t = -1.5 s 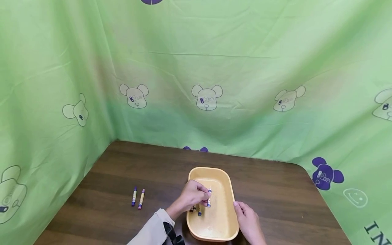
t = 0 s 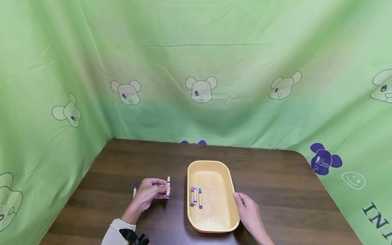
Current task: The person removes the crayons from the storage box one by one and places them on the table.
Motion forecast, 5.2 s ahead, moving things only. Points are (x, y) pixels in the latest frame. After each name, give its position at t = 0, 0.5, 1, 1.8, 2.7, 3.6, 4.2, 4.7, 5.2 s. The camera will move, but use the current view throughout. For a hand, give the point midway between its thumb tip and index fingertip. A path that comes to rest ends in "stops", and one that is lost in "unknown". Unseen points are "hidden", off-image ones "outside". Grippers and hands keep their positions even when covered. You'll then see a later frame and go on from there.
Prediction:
white-tipped crayon: (168, 187) (151, 190) (134, 192) (128, 194) (131, 198) stops
left hand: (179, 186) (162, 188) (145, 190) (138, 193) (137, 188) (165, 179) (197, 175) (212, 194) (216, 195)

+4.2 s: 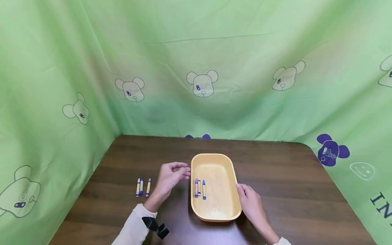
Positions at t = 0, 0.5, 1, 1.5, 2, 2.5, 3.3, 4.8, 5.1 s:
blue crayon: (204, 189) (204, 189) (206, 189) (209, 188) (211, 188) (188, 179) (153, 183) (157, 185) (157, 185)
left hand: (199, 167) (214, 185) (218, 186) (220, 187) (221, 184) (200, 173) (165, 179) (205, 168) (216, 184)

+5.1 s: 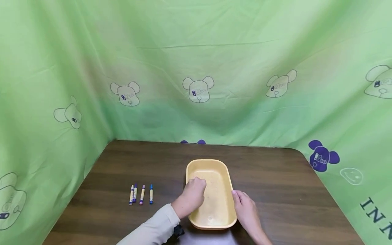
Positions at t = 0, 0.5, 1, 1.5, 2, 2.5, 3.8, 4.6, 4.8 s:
pale pink crayon: hidden hidden hidden hidden (207, 192) (185, 185) (161, 193) (163, 195) (163, 195)
left hand: (211, 190) (214, 195) (211, 191) (213, 193) (219, 189) (196, 180) (172, 189) (190, 175) (201, 176)

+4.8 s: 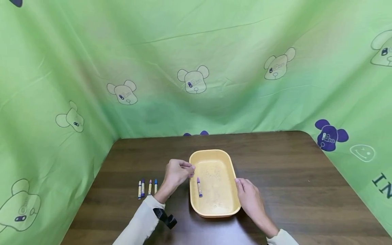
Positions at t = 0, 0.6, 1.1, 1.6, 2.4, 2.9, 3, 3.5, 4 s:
purple crayon: (200, 187) (200, 187) hidden hidden hidden hidden (209, 185) (192, 178) (176, 181)
left hand: (204, 168) (213, 182) (216, 183) (215, 181) (216, 181) (215, 183) (218, 182) (203, 171) (187, 175)

